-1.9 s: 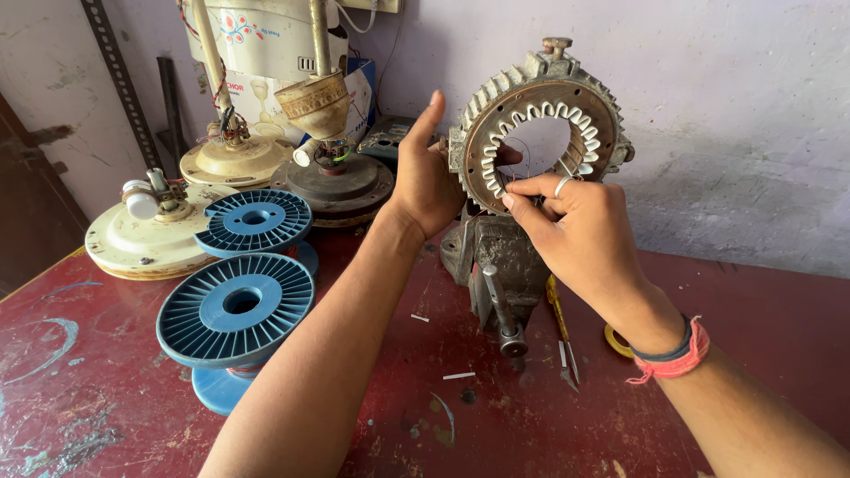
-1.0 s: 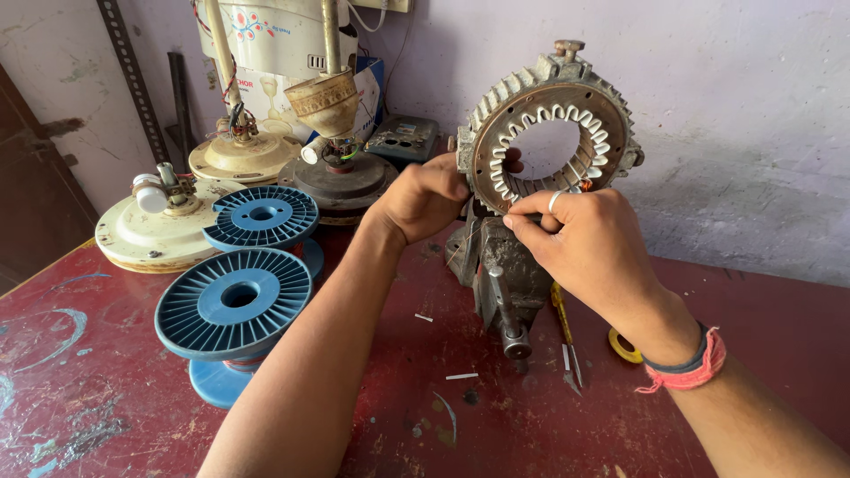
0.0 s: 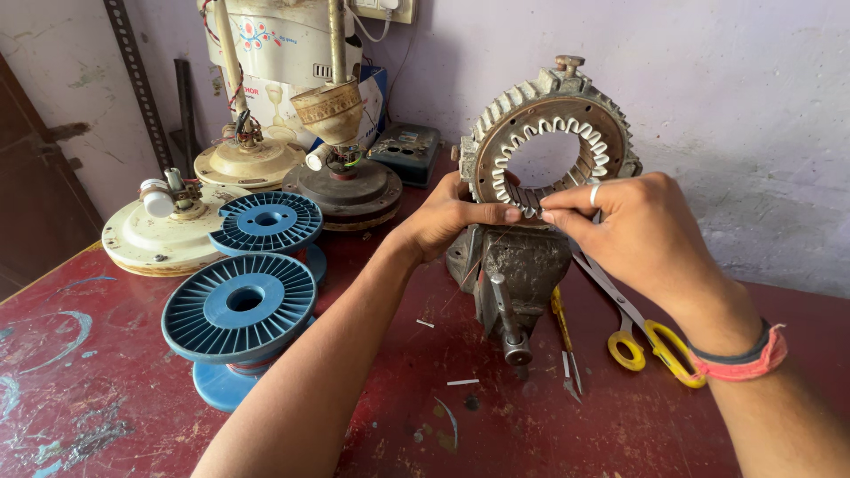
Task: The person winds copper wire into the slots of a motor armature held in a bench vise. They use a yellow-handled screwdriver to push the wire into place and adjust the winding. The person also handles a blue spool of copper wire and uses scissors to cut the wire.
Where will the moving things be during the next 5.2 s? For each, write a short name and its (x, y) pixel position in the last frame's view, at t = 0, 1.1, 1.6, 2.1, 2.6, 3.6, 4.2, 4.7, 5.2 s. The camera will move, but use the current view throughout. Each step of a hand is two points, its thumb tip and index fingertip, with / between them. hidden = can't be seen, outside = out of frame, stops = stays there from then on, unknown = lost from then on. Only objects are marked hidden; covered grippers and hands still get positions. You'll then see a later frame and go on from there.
thin copper wire strand: hidden (527, 215) (460, 287) (468, 305) (470, 309) (465, 275) (479, 262) (477, 271) (476, 281)
left hand: (515, 219)/(516, 189) (512, 214)/(517, 191) (513, 218)/(515, 201) (512, 225)/(515, 202) (509, 217)/(491, 194) (514, 214)/(518, 191) (509, 217)/(511, 186) stops
right hand: (553, 215)/(547, 203) (542, 223)/(537, 210) (537, 218)/(532, 206) (546, 236)/(541, 223) (552, 245)/(549, 236) (526, 225)/(531, 221) (532, 236)/(530, 222) (545, 233)/(538, 221) (540, 235)/(536, 228)

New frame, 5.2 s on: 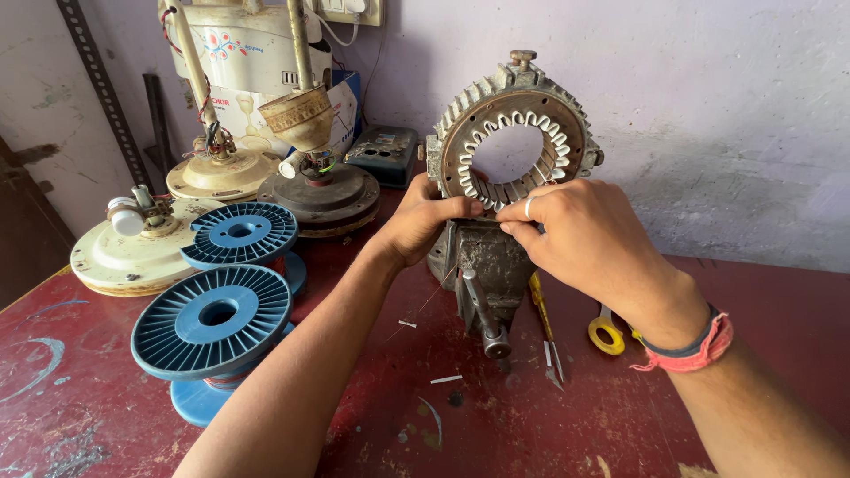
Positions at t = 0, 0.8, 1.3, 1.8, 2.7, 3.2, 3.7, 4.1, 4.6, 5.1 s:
large blue plastic spool with intact rim: (214, 337) (214, 337) (214, 337) (214, 337) (224, 360) (319, 296) (321, 248) (286, 277) (345, 317) (352, 345)
thin copper wire strand: (449, 276) (443, 355) (525, 269) (523, 284) (524, 286) (537, 215) (412, 245) (526, 226) (528, 270) (535, 295)
left hand: (474, 205)/(477, 186) (474, 206)/(480, 192) (478, 186)/(485, 161) (458, 207)/(444, 189) (281, 324)/(287, 261) (290, 251)/(294, 204) (275, 219)/(273, 183) (253, 217)/(239, 182) (342, 268)/(359, 251) (439, 300)/(445, 278)
right hand: (506, 227)/(502, 220) (502, 365)/(490, 357) (499, 433)/(479, 400) (541, 350)/(532, 335) (494, 389)/(488, 379) (399, 297)/(387, 254) (417, 287)/(414, 269) (507, 278)/(502, 290) outside/(508, 437) outside/(515, 445)

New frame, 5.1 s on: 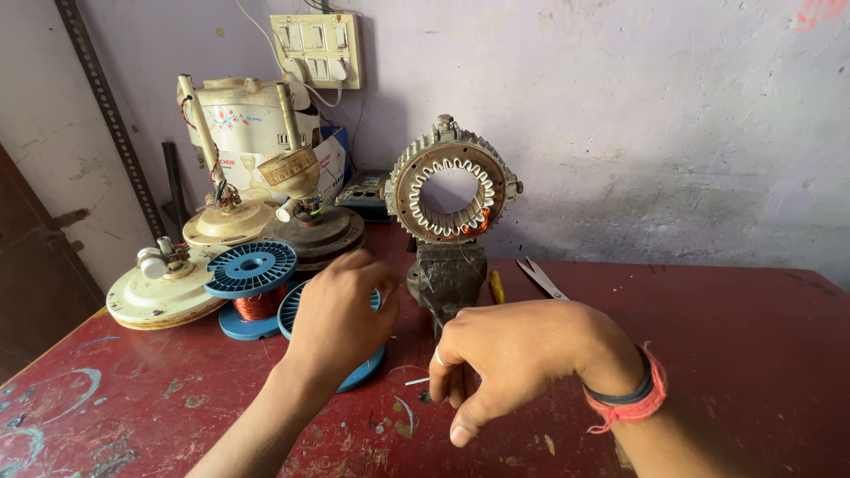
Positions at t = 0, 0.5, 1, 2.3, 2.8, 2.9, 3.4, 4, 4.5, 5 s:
large blue plastic spool with intact rim: (332, 339) (313, 289) stops
thin copper wire strand: (454, 285) (444, 294) (436, 302) (408, 326) (418, 323) (405, 316) (402, 306) (400, 305) (399, 312) (397, 304)
left hand: (394, 298)/(398, 281) (456, 276)/(466, 256) (443, 258)/(448, 247) (434, 253)/(429, 246) (426, 257)/(428, 237) (418, 242)/(415, 230) (414, 227)/(387, 189) (430, 232)/(422, 195) (429, 235)/(428, 198) (430, 237)/(430, 205)
right hand: (464, 441)/(449, 399) (447, 439)/(438, 417) (445, 274)/(482, 308) (447, 226)/(427, 187) (457, 231)/(446, 177) (452, 228)/(439, 172) (449, 233)/(450, 167) (437, 229)/(445, 168) (433, 233)/(445, 163) (435, 236)/(435, 174)

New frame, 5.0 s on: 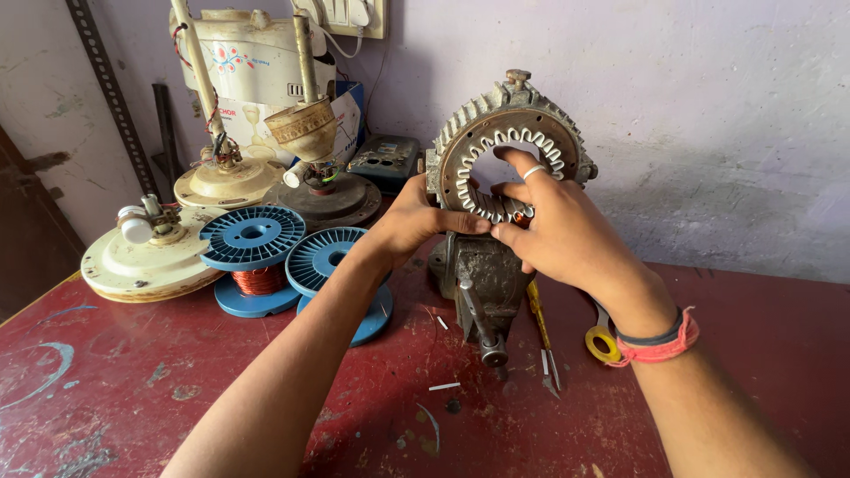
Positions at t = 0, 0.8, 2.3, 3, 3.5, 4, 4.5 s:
thin copper wire strand: (436, 308) (437, 309) (413, 302) (406, 322) (404, 312) (408, 313) (472, 238)
left hand: (483, 228)/(481, 187) (476, 218)/(471, 178) stops
right hand: (495, 229)/(500, 149) (492, 225)/(500, 159) (491, 231)/(494, 224) (486, 242)/(488, 225) (485, 241)/(488, 223) (486, 242)/(493, 226) (510, 283)/(496, 257)

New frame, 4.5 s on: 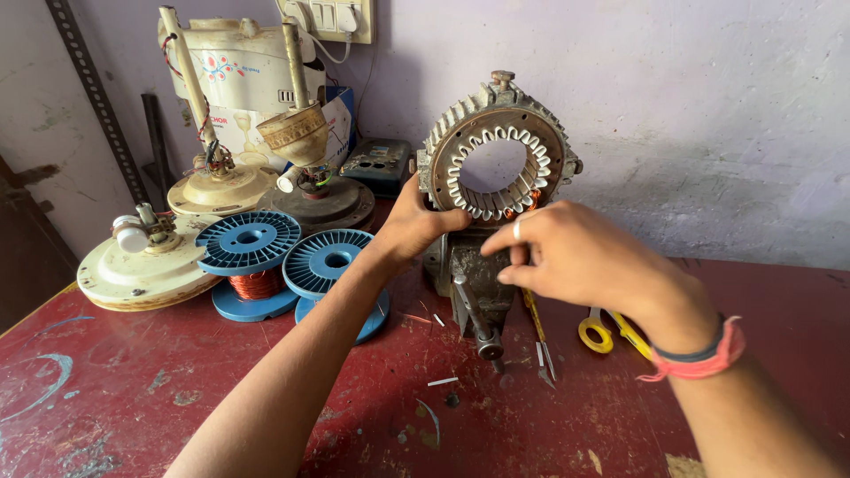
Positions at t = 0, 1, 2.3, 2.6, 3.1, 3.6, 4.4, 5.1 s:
thin copper wire strand: (465, 236) (479, 279) (538, 298) (551, 302) (504, 261) (502, 262) (500, 267) (502, 195)
left hand: (467, 218)/(460, 175) (468, 220)/(455, 174) (484, 223)/(471, 218) (481, 214)/(463, 220) (434, 168)/(420, 178) (382, 119)/(465, 147) (419, 116)/(476, 143) (417, 122)/(467, 143)
right hand: (503, 277)/(488, 253) outside (559, 223)/(555, 221) (526, 247)/(556, 247) (525, 217)/(538, 244) (534, 219)/(560, 236) (514, 221)/(530, 229) (500, 224)/(502, 183)

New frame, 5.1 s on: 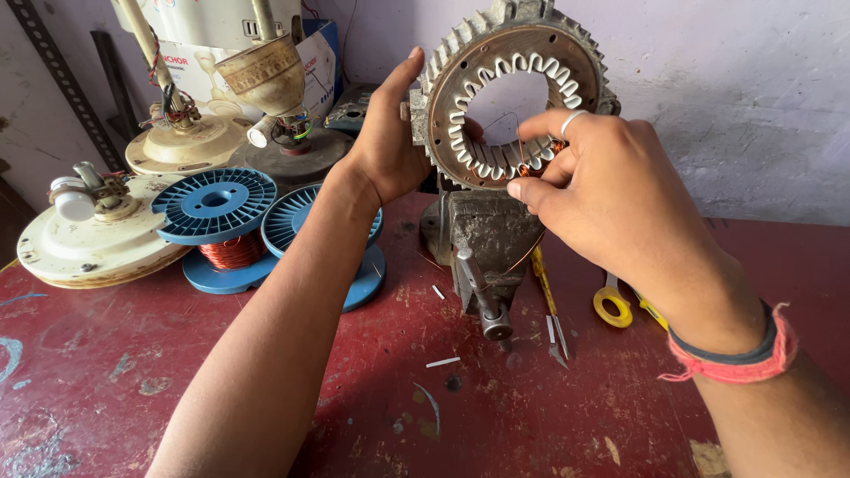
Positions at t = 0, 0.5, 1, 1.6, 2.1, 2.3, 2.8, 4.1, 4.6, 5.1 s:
thin copper wire strand: (521, 149) (522, 242) (530, 244) (535, 254) (536, 255) (536, 254) (536, 253) (515, 205) (522, 215) (527, 238)
left hand: (412, 54)/(475, 83) (419, 52)/(487, 92) (419, 59)/(475, 87) (431, 82)/(469, 86) (429, 88)/(460, 98) (432, 90)/(463, 98) (438, 94)/(471, 101) (431, 97)/(473, 105) (499, 200)/(472, 125) (486, 184)/(472, 130)
right hand: (519, 186)/(523, 133) (514, 173)/(524, 148) (516, 179)/(509, 160) (522, 195)/(509, 174) (529, 195)/(518, 184) (522, 197)/(519, 191) (522, 196)/(522, 196) (511, 218)/(484, 177) (531, 227)/(495, 192) (527, 228)/(499, 189)

